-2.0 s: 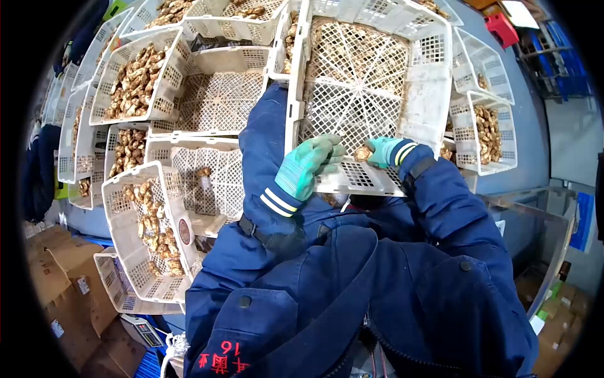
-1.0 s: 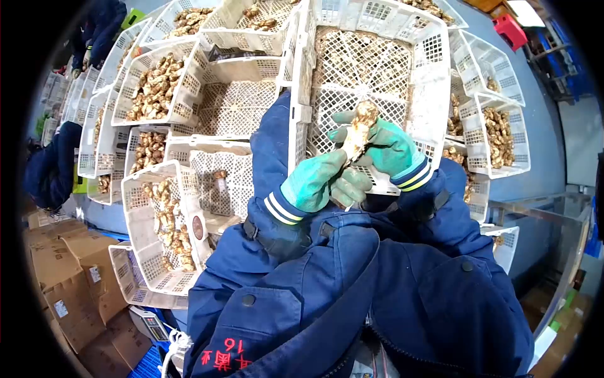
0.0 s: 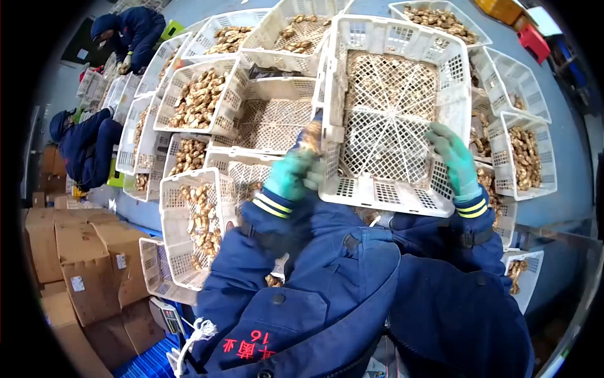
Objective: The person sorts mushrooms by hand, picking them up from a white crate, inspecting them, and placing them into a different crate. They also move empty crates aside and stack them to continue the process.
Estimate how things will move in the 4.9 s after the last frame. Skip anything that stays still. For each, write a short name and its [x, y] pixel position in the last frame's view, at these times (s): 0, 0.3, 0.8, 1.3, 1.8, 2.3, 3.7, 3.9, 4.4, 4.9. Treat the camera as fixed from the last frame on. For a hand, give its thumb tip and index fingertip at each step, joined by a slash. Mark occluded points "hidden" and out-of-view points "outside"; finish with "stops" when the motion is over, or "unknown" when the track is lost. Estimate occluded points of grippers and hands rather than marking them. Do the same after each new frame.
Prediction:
white plastic crate: [393, 115] [392, 114] [404, 100] [520, 154] outside [538, 333] outside outside outside outside
left hand: [302, 152]/[316, 148] [254, 107]/[269, 101] [319, 121]/[314, 104] [513, 152]/[515, 123] [469, 166]/[475, 161] [455, 205]/[460, 193] outside outside outside outside
right hand: [440, 140]/[434, 126] [463, 152]/[468, 143] [482, 160]/[485, 157] [521, 265]/[524, 258] [483, 370]/[485, 367] [496, 344]/[499, 341] [255, 126]/[246, 120] [269, 131]/[261, 128] [285, 134]/[278, 131] [319, 137]/[308, 135]

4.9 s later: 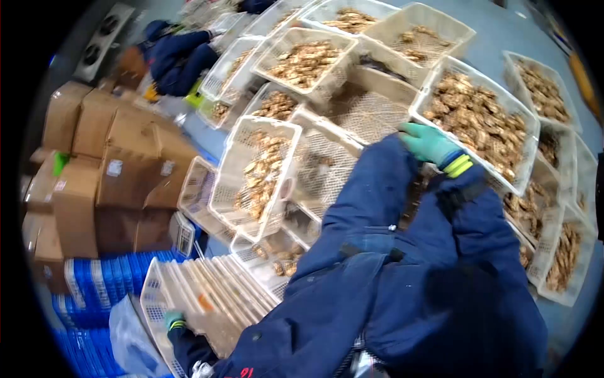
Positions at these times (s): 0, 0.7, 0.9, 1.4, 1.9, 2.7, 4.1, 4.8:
white crate of mushrooms: [477, 123] [479, 122] [479, 124] [473, 136] [471, 155] [471, 168] [472, 159] [472, 159]
left hand: [179, 315]/[178, 317] [346, 150]/[348, 130] [443, 135]/[436, 136] [442, 116]/[439, 121] [434, 125]/[433, 126] [435, 157]/[431, 148] [438, 188]/[445, 195] [438, 149]/[448, 145]
right hand: [405, 143]/[397, 136] [529, 157]/[534, 158] [527, 170]/[534, 176] [499, 201]/[501, 207] [515, 190]/[524, 187] [506, 219]/[508, 218] [454, 182]/[457, 166] [461, 192]/[446, 182]

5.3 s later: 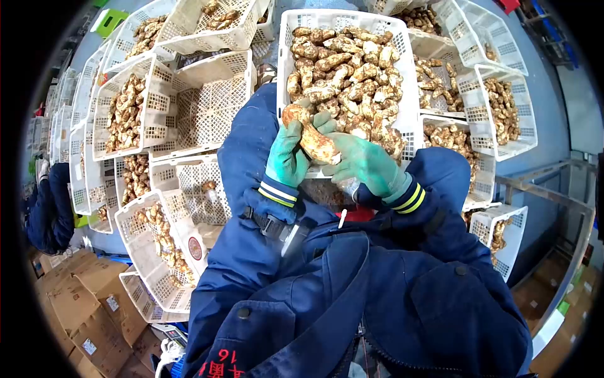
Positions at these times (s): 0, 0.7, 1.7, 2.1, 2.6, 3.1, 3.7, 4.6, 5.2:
large brown-capped mushroom: [311, 133] [320, 133] [321, 137] [324, 131] [323, 131] [320, 133] [323, 130] [318, 134] [321, 127]
left hand: [291, 122]/[308, 102] [323, 136]/[309, 105] [296, 124]/[306, 112] [283, 116]/[315, 113] [315, 132]/[324, 121] [303, 135]/[318, 121] [320, 134]/[316, 108] [298, 128]/[319, 119] [315, 132]/[316, 113]
right hand: [339, 147]/[325, 139] [351, 136]/[347, 123] [336, 146]/[325, 131] [349, 161]/[336, 150] [354, 149]/[334, 141] [351, 140]/[323, 136] [350, 157]/[335, 144] [353, 146]/[327, 137] [331, 161]/[327, 140]

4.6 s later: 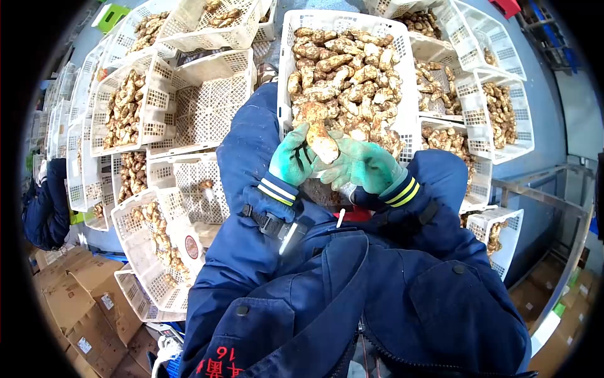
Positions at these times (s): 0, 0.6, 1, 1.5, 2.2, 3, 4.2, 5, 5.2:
large brown-capped mushroom: [319, 133] [322, 127] [324, 128] [320, 138] [316, 143] [347, 117] hidden hidden hidden
left hand: [300, 127]/[320, 119] [316, 131]/[317, 113] [326, 138]/[316, 115] [298, 121]/[310, 104] [311, 124]/[310, 108] [291, 124]/[301, 113] [328, 136]/[336, 131] [324, 136]/[337, 142] [319, 131]/[333, 131]
right hand: [355, 146]/[328, 136] [332, 160]/[328, 140] [325, 159]/[332, 135] [333, 163]/[336, 129] [322, 174]/[331, 140] [373, 137]/[349, 137] [405, 65]/[402, 53] [364, 87]/[363, 73] [365, 88]/[357, 79]

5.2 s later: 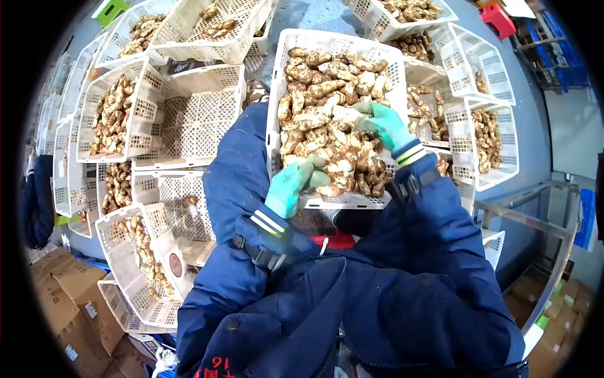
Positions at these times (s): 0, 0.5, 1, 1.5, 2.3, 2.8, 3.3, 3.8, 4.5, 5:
small pale mushroom: [347, 115] [298, 164] [302, 176] [288, 167] [315, 168] [289, 172] hidden hidden hidden hidden
brown and white mushroom: hidden hidden hidden hidden hidden hidden hidden hidden [374, 121] [310, 153]
left hand: [308, 166]/[321, 165] [304, 169]/[312, 149] [296, 161]/[322, 158] [276, 158]/[295, 146] [309, 176]/[317, 149] [286, 185]/[285, 152] [136, 244]/[124, 233] [323, 179]/[332, 175] [316, 173]/[326, 170] [293, 165]/[291, 138]
right hand: [357, 121]/[350, 110] [325, 170]/[317, 161] [379, 105]/[381, 88] [369, 92]/[368, 74] [327, 182]/[316, 128] [403, 131]/[399, 117] [372, 135]/[368, 117] [383, 130]/[374, 113] [367, 127]/[371, 112] [320, 171]/[314, 140]

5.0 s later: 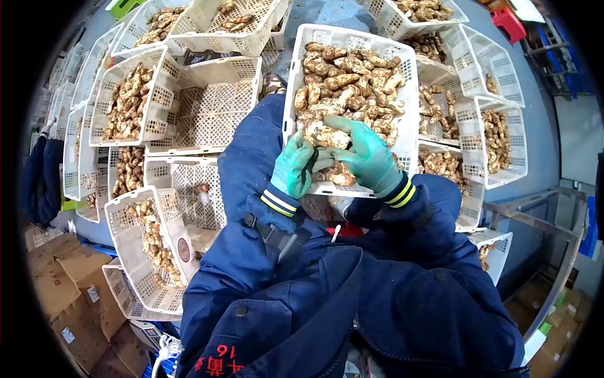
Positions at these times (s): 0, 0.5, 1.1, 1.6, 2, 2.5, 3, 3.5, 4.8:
brown and white mushroom: [327, 136] [305, 143] hidden hidden hidden hidden hidden hidden hidden
thick brown mushroom: hidden hidden hidden [389, 75] [389, 75] [389, 75] [368, 78] [334, 112] [292, 120]
left hand: [310, 147]/[308, 124] [307, 139]/[306, 115] [155, 56]/[170, 45] [324, 146]/[336, 145] [326, 145]/[337, 143] [330, 144]/[342, 145] [329, 146]/[340, 147] [328, 142]/[316, 111] [262, 133]/[280, 117]
right hand: [336, 152]/[331, 122] [318, 169]/[316, 136] [364, 139]/[363, 127] [409, 95]/[409, 78] [395, 95]/[396, 87] [381, 79]/[387, 79] [369, 66]/[373, 76] [357, 97]/[336, 105] [395, 128]/[393, 119]

